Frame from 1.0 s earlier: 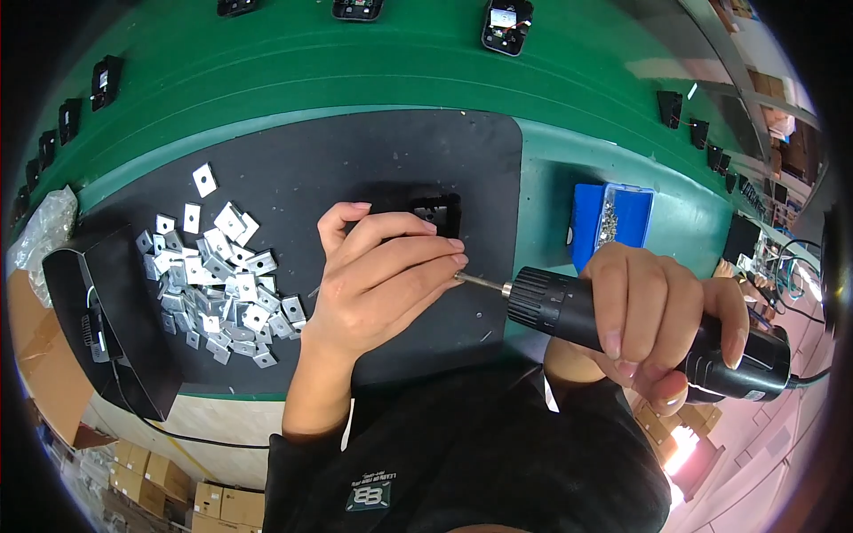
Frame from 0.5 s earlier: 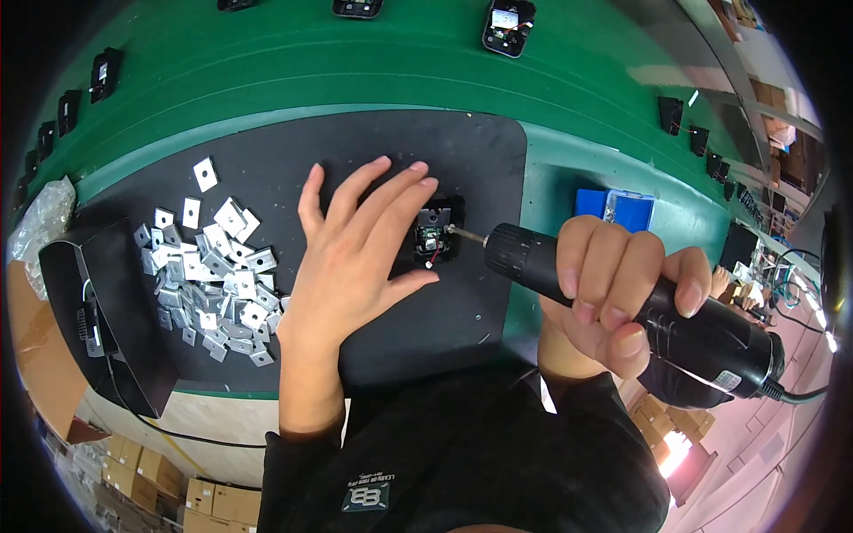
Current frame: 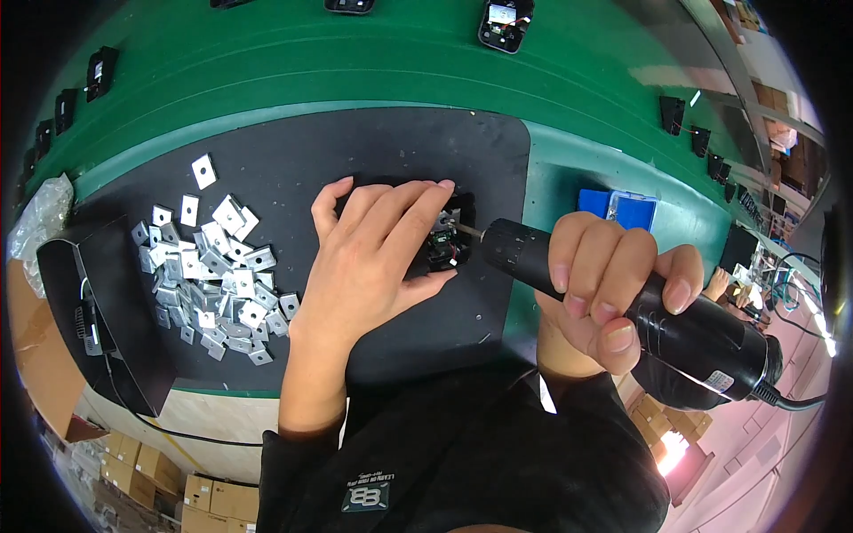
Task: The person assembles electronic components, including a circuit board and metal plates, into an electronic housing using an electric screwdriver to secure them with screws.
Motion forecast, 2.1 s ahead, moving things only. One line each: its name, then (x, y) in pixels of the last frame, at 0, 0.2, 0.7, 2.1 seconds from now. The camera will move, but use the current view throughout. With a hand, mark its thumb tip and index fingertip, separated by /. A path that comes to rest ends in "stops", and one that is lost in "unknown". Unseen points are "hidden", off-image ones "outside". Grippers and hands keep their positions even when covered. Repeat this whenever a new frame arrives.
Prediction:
black electric screwdriver: (629, 304) (625, 302) (638, 328) hidden
black electronic housing with circuit board: (416, 229) (415, 230) (417, 227) (670, 112)
left hand: (435, 271)/(446, 189) (436, 272)/(447, 190) (439, 267)/(444, 187) (642, 124)/(669, 68)
right hand: (604, 346)/(681, 301) (590, 337)/(668, 298) (543, 354)/(613, 336) (749, 436)/(757, 449)

